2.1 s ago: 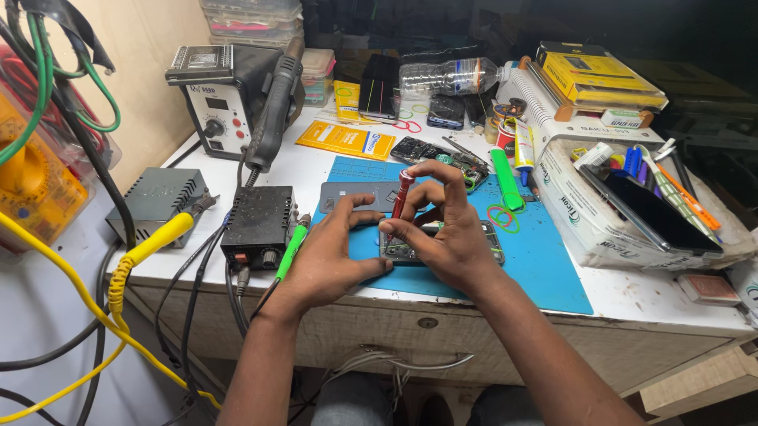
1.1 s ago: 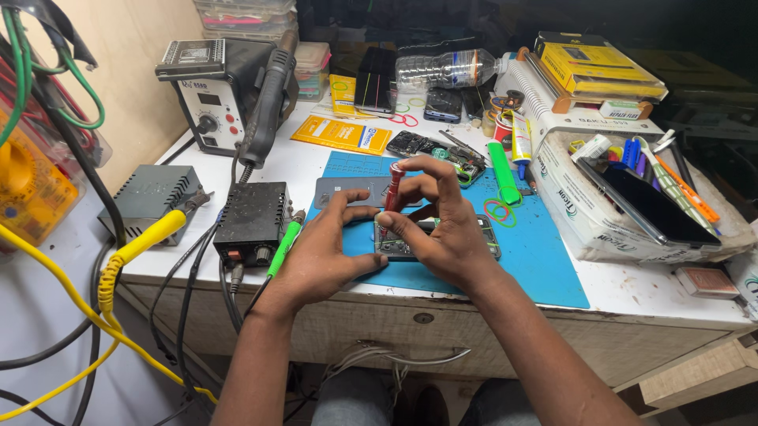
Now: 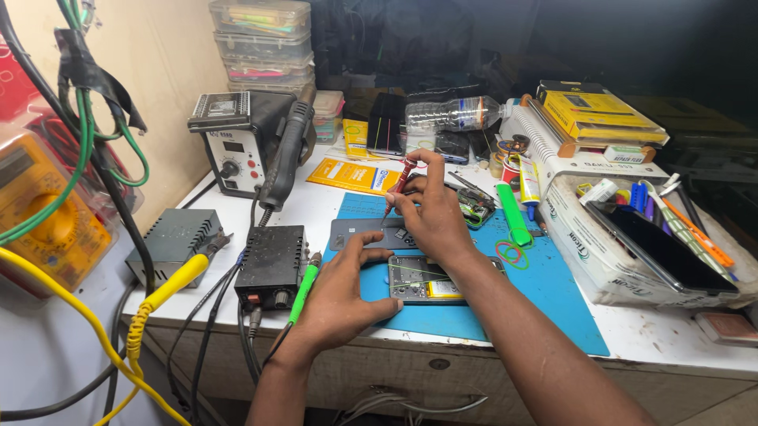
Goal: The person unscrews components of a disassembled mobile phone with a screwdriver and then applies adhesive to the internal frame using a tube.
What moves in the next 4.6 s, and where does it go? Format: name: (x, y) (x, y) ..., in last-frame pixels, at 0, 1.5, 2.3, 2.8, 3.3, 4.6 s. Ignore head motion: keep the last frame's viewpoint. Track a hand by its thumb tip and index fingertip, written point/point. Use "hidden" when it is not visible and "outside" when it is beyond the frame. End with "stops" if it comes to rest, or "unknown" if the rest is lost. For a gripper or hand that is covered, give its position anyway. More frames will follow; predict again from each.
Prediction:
red precision screwdriver: (398, 188) (526, 213) (543, 227) (540, 228) (538, 229) (519, 230)
right hand: (393, 195)/(413, 157) (513, 219)/(557, 182) (532, 230)/(572, 201) (528, 232)/(566, 201) (526, 233)/(564, 201) (504, 239)/(534, 199)

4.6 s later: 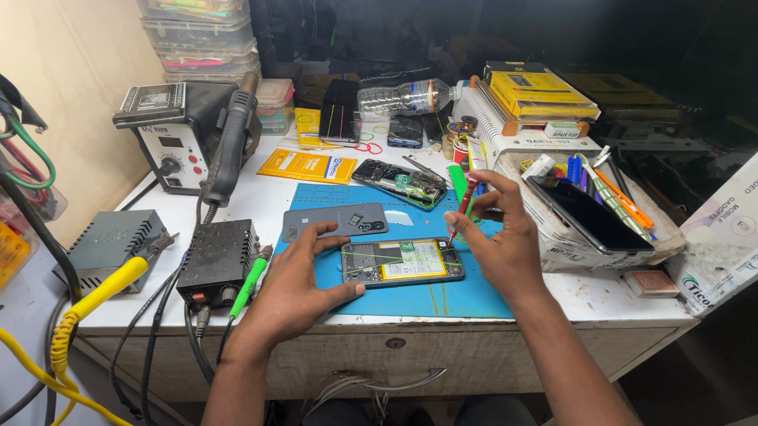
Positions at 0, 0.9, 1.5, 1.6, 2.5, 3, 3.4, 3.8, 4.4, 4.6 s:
red precision screwdriver: (463, 207) (467, 207) (462, 203) (463, 187) (377, 168) (380, 167) (377, 170) (385, 170) (387, 167) (393, 161)
right hand: (450, 216)/(475, 176) (455, 211)/(480, 176) (453, 211)/(475, 170) (453, 196)/(481, 154) (368, 173)/(388, 139) (372, 171)/(394, 138) (370, 176)/(389, 142) (377, 172)/(399, 140) (381, 169)/(403, 137) (387, 160)/(411, 131)

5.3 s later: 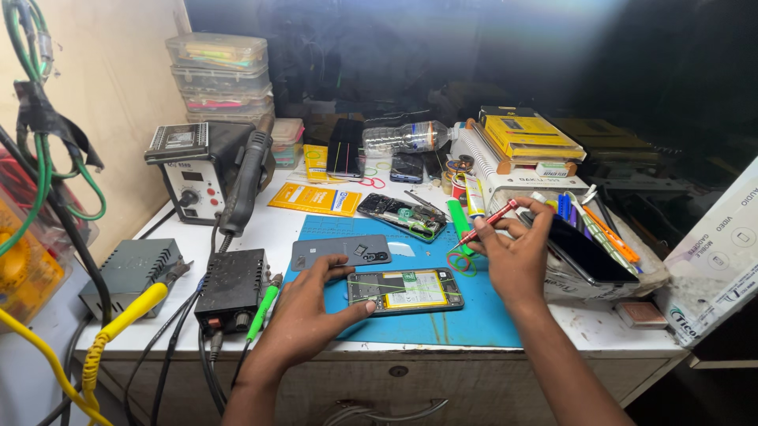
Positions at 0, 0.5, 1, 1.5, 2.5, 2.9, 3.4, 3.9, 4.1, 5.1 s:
red precision screwdriver: (486, 225) (488, 226) (486, 226) (484, 227) (485, 227) (483, 227) (484, 226) (482, 227) (476, 228) (468, 230)
left hand: (372, 310)/(342, 260) (408, 278)/(392, 264) (452, 265)/(439, 255) (443, 263)/(439, 260) (444, 264)/(438, 259) (445, 264)/(439, 260) (445, 265)/(439, 260) (439, 269)/(432, 251) (418, 260)/(422, 247) (416, 254)/(422, 252)
right hand: (479, 221)/(515, 201) (480, 226)/(517, 207) (482, 223)/(519, 204) (481, 223)/(518, 201) (480, 224)/(514, 202) (477, 226)/(512, 202) (476, 225)/(512, 201) (474, 225)/(512, 200) (466, 228)/(501, 203) (457, 233)/(488, 206)

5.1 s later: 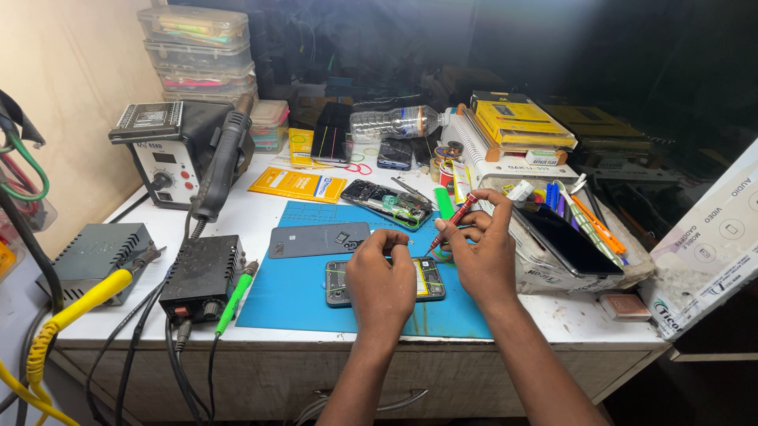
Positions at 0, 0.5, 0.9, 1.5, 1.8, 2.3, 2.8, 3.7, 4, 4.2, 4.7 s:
red precision screwdriver: (452, 221) (452, 222) (446, 221) (447, 221) (446, 221) (446, 221) (444, 221) (444, 220) (444, 220) (443, 220) (434, 219)
right hand: (440, 223)/(474, 197) (440, 223)/(473, 196) (433, 225)/(465, 195) (435, 223)/(467, 194) (433, 223)/(466, 194) (433, 225)/(465, 194) (432, 224)/(465, 193) (431, 224)/(463, 192) (429, 224)/(461, 193) (429, 225)/(459, 193) (426, 228)/(447, 191)

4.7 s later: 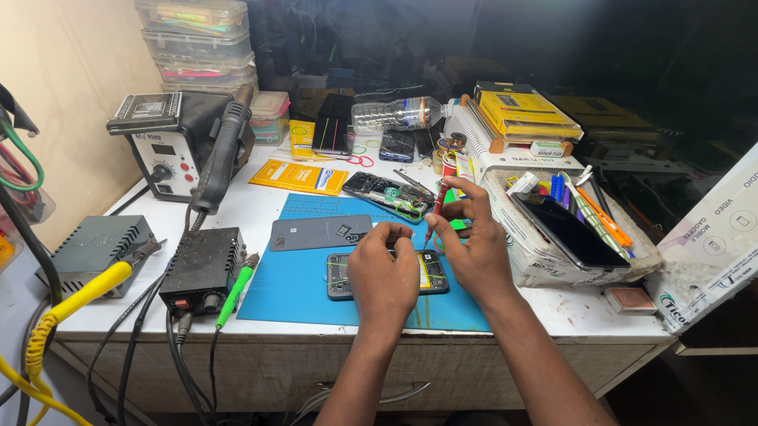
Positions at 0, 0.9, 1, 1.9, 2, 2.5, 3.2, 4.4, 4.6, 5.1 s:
red precision screwdriver: (437, 211) (431, 212) (434, 212) (438, 218) (440, 219) (437, 221) (416, 184) (370, 184) (372, 182) (433, 184)
left hand: (400, 237)/(407, 237) (401, 238)/(406, 236) (402, 237)/(405, 235) (411, 293)/(383, 251) (424, 305)/(384, 258) (414, 310)/(384, 272) (375, 244)/(347, 245) (303, 230)/(330, 245) stops
right hand: (429, 219)/(450, 181) (432, 220)/(444, 180) (426, 224)/(448, 183) (429, 231)/(451, 187) (436, 230)/(452, 189) (427, 234)/(451, 190) (408, 198)/(435, 156) (361, 192)/(381, 156) (363, 188)/(384, 153) (425, 193)/(456, 157)

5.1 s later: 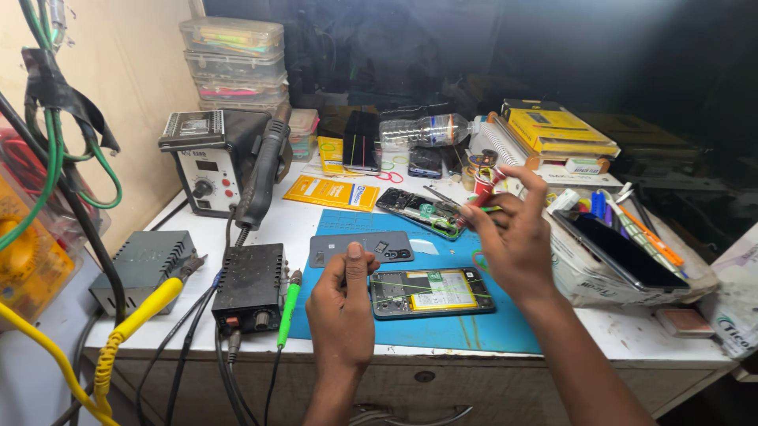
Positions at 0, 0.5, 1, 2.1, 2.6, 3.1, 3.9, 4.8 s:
red precision screwdriver: (480, 199) (520, 231) (518, 235) (525, 238) (521, 239) (519, 240) (522, 238) (509, 242)
left hand: (355, 248)/(373, 263) (353, 251)/(371, 266) (408, 254)/(404, 251) (480, 281)/(475, 275) (477, 283)/(476, 274) (478, 283)/(474, 274) (470, 273)/(466, 267) (480, 281)/(464, 272)
right hand: (471, 208)/(505, 172) (508, 239)/(548, 207) (507, 242)/(547, 209) (514, 245)/(558, 212) (509, 246)/(549, 212) (506, 246)/(547, 214) (510, 243)/(549, 205) (499, 247)/(532, 210)

